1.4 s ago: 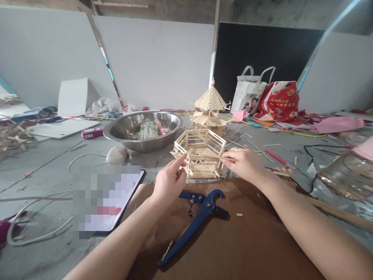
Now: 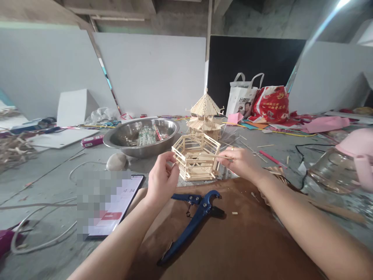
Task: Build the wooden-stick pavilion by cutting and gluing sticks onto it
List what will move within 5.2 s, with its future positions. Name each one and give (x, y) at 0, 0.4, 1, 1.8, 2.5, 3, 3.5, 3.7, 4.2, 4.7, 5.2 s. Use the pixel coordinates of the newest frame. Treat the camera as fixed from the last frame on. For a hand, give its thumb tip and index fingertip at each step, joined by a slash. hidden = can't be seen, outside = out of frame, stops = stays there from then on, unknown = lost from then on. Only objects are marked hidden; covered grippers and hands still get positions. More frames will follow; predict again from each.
blue pipe cutter: (198, 215) (198, 215) (198, 215) (192, 199) (197, 196) (198, 197) (193, 188) (182, 182) (174, 182) (192, 186) (197, 177)
thin wooden stick: (209, 156) (228, 168) (225, 186) (219, 161) (223, 172) (220, 174) (220, 172) (171, 148) (152, 150) (157, 167) (168, 163)
thin wooden stick: hidden (226, 140) (229, 166) (237, 162) (234, 165) (234, 165) (240, 157) (231, 168) (215, 194) (235, 191) (235, 191)
left hand: (174, 166)/(175, 156) (200, 194)/(197, 181) (198, 187)/(192, 169) (189, 213)/(192, 185) (199, 208)/(200, 188) (201, 211)/(198, 188) (193, 202)/(193, 185) (185, 192)/(183, 177) (181, 187)/(178, 174) (200, 199)/(195, 183) (191, 197)/(192, 186)
right hand: (219, 159)/(217, 159) (221, 159)/(219, 164) (217, 175)/(215, 182) (224, 166)/(221, 174) (217, 180)/(218, 188) (217, 181)/(223, 190) (230, 165)/(225, 173) (227, 174)/(230, 179) (212, 193)/(209, 182) (189, 225)/(192, 176) (202, 201)/(197, 187)

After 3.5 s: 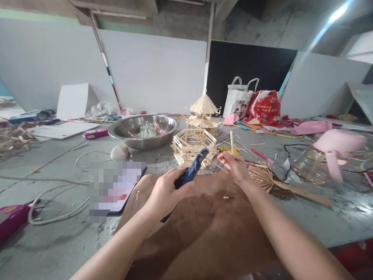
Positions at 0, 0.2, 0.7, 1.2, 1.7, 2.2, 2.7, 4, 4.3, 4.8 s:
blue pipe cutter: (191, 172) (182, 167) (175, 166) (190, 171) (195, 166) (197, 169) stops
thin wooden stick: (214, 161) (174, 138) (157, 138) (162, 152) (169, 153) (197, 146) (195, 147) (197, 151) (197, 152) (195, 153)
thin wooden stick: (233, 149) (225, 160) (209, 182) (228, 179) stops
left hand: (191, 183)/(192, 170) (184, 174)/(183, 164) (181, 169)/(179, 161) (197, 179)/(193, 168) (189, 178)/(191, 170) (181, 170)/(182, 174) (181, 170)/(185, 169) (182, 172)/(186, 168) (180, 172)/(186, 172) (177, 172)/(178, 180)
right hand: (223, 155)/(219, 162) (220, 163)/(223, 169) (207, 179)/(205, 171) (187, 203)/(191, 164) (199, 185)/(195, 174) (204, 185)/(198, 176) (203, 184)/(199, 176) (204, 185)/(198, 171) stops

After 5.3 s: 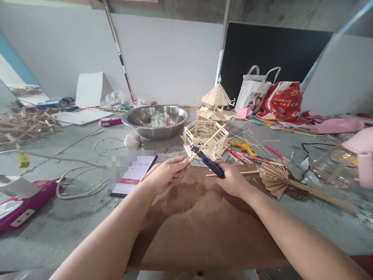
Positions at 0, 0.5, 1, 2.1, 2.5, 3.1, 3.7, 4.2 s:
blue pipe cutter: (209, 162) (209, 162) (205, 163) (206, 165) (204, 163) (207, 166) (205, 162) (220, 147)
left hand: (189, 161)/(186, 169) (189, 160)/(186, 169) (192, 162)/(193, 165) (194, 161)/(196, 169) (193, 161)/(195, 164) (194, 163)/(194, 171) (196, 160)/(195, 168) (193, 161)/(192, 171)
right hand: (215, 176)/(208, 168) (214, 176)/(211, 169) (212, 175)/(211, 171) (215, 177)/(212, 173) (212, 176)/(210, 168) (216, 178)/(210, 167) (214, 175)/(208, 159) (229, 159)/(224, 144)

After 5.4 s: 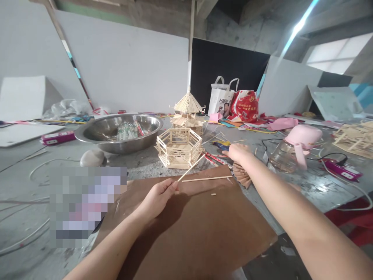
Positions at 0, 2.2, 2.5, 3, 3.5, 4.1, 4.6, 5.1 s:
thin wooden stick: (191, 168) (187, 172) (182, 166) (172, 156) (194, 174) (184, 189) stops
small bunch of wooden sticks: hidden (221, 123) (226, 108) (185, 185) (189, 187) (186, 191) stops
left hand: (178, 183)/(177, 194) (174, 186)/(174, 198) (173, 181)/(171, 194) (168, 175)/(169, 183) (181, 187)/(182, 192) (183, 190)/(179, 201) (182, 192)/(175, 200) (182, 194)/(177, 203)

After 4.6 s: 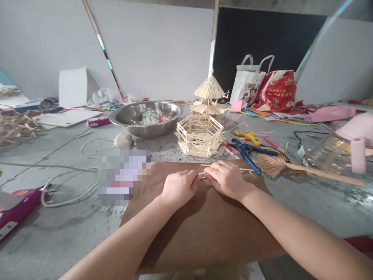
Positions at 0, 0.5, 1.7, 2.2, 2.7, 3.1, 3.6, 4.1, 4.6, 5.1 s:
blue pipe cutter: (245, 152) (245, 152) (246, 145) (264, 124) (240, 135) (240, 136) (242, 144) (217, 156) (212, 162) (213, 162)
thin wooden stick: (202, 175) (201, 174) hidden hidden (198, 158) (196, 150) (209, 163) (202, 155) (197, 162) (198, 163)
small bunch of wooden sticks: (205, 177) (206, 176) (217, 174) stops
left hand: (200, 176)/(193, 183) (200, 179)/(194, 186) (194, 170)/(194, 172) (194, 165)/(194, 167) (202, 160)/(200, 164) (201, 159)/(199, 154) (210, 169)/(212, 166) (196, 162)/(200, 159) (199, 165)/(206, 163) (200, 166)/(206, 159)
right hand: (207, 175)/(207, 174) (207, 177)/(208, 179) (248, 151)/(250, 150) (253, 137)/(257, 138) (239, 156)/(241, 152) (237, 159)/(236, 153) (234, 164)/(221, 156) (223, 166)/(221, 150) (222, 170)/(217, 155) (223, 171)/(218, 158)

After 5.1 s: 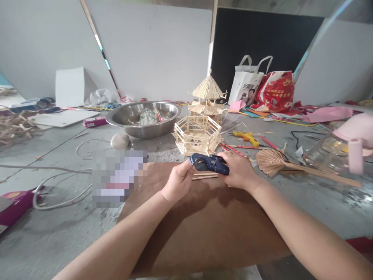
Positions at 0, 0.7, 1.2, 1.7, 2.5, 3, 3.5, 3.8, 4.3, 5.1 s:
blue pipe cutter: (210, 163) (211, 163) (211, 164) (211, 163) (210, 161) (226, 144) (231, 141) (234, 137) (233, 138) (238, 135)
left hand: (196, 167)/(203, 160) (198, 167)/(202, 170) (198, 168)/(198, 175) (198, 167)/(196, 177) (200, 167)/(199, 175) (199, 170)/(201, 170) (189, 167)/(192, 166) (189, 163)/(192, 157) (192, 151)/(195, 151) (201, 137)/(199, 135)
right hand: (220, 172)/(215, 159) (220, 170)/(217, 158) (222, 171)/(217, 158) (223, 169)/(217, 157) (221, 168)/(221, 161) (231, 155)/(229, 147) (233, 153)/(231, 145) (232, 150)/(232, 149) (226, 150)/(227, 150) (231, 151)/(232, 151)

